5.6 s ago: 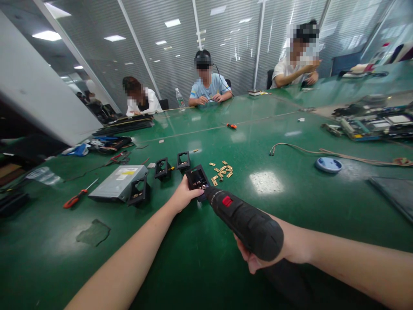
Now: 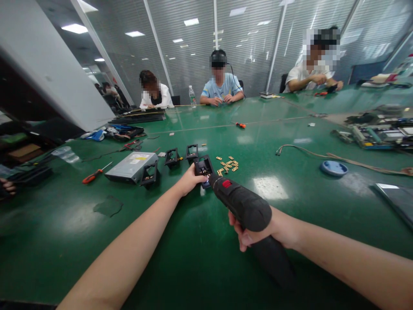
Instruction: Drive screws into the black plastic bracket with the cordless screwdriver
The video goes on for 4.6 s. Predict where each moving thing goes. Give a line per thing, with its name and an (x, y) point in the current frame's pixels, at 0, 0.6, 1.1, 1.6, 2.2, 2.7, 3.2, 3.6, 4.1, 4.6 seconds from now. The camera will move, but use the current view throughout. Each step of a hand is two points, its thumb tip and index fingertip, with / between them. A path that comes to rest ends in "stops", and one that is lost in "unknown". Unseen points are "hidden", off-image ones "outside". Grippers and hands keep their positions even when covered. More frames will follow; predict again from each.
right hand: (244, 248)/(233, 227) (242, 248)/(233, 226) (242, 249)/(234, 226) (245, 246)/(234, 226) (246, 248)/(235, 225) (245, 249)/(226, 217) (244, 246)/(230, 222) stops

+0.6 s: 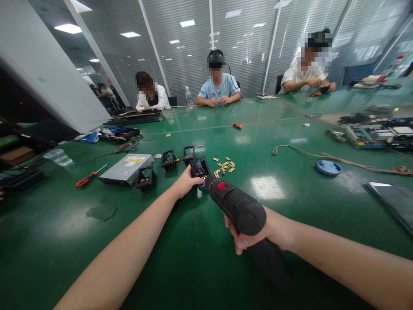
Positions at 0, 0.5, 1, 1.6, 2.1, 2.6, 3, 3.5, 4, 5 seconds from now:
right hand: (238, 252)/(229, 229) (238, 253)/(230, 229) (241, 250)/(230, 229) (242, 252)/(231, 228) (241, 252)/(222, 220) (240, 250)/(226, 225) stops

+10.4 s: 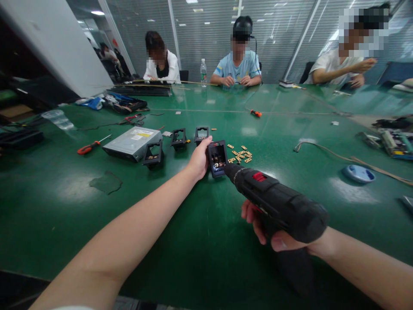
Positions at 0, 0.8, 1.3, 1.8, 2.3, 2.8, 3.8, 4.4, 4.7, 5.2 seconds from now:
black cordless screwdriver: (281, 203) (280, 203) (268, 206) (265, 203) (270, 201) stops
left hand: (212, 135)/(218, 145) (211, 136)/(217, 144) (211, 135)/(219, 144) (219, 163)/(221, 147) (225, 164)/(221, 148) (225, 165)/(220, 148) (219, 163)/(219, 150) stops
right hand: (272, 254)/(248, 224) (272, 254)/(248, 220) (269, 264)/(246, 222) (269, 256)/(246, 218) (269, 254)/(251, 222) (267, 253)/(247, 223) (275, 256)/(246, 220) stops

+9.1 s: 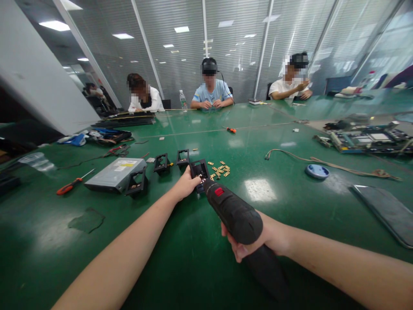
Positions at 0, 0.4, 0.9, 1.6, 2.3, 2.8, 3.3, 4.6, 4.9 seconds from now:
black cordless screwdriver: (234, 214) (235, 215) (235, 215) (236, 214) (239, 210) stops
left hand: (203, 179)/(201, 169) (205, 180)/(201, 169) (203, 181)/(201, 169) (202, 182)/(201, 168) (200, 184)/(200, 169) (201, 182)/(200, 169) (202, 183)/(200, 168) (198, 172)/(199, 166) (198, 171)/(199, 165)
right hand: (239, 263)/(224, 236) (239, 263)/(224, 236) (241, 264)/(225, 237) (241, 264)/(225, 236) (244, 260)/(228, 237) stops

